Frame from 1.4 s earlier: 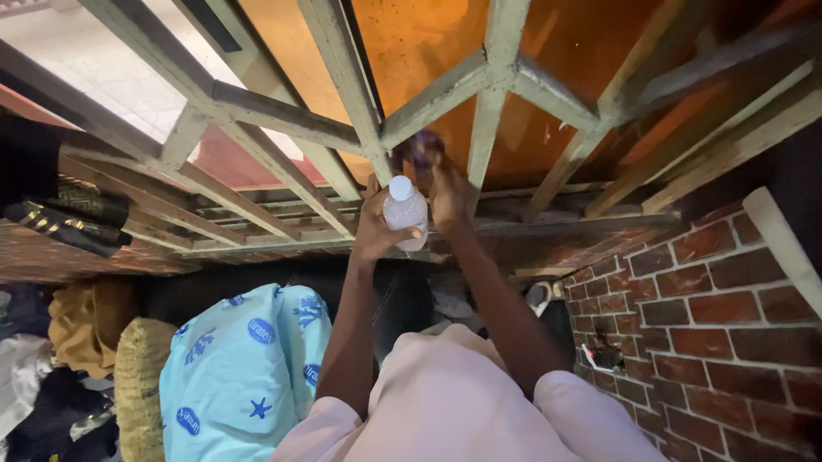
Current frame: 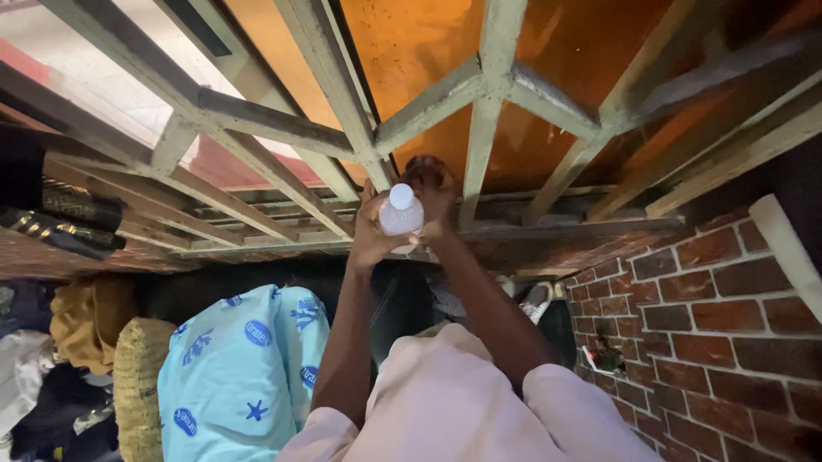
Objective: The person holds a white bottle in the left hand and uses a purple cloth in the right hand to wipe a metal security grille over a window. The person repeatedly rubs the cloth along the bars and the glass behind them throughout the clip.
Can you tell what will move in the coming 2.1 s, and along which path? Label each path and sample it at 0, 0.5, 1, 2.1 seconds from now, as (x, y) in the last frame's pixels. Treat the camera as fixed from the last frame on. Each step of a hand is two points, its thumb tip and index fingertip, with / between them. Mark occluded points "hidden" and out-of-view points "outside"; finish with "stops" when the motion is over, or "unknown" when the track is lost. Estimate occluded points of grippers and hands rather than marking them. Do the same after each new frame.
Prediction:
purple cloth: (424, 169) (445, 182) (447, 177) (427, 177)
right hand: (426, 163)/(418, 165) (426, 172)/(429, 174) (428, 176)/(442, 168) (420, 173)/(423, 163)

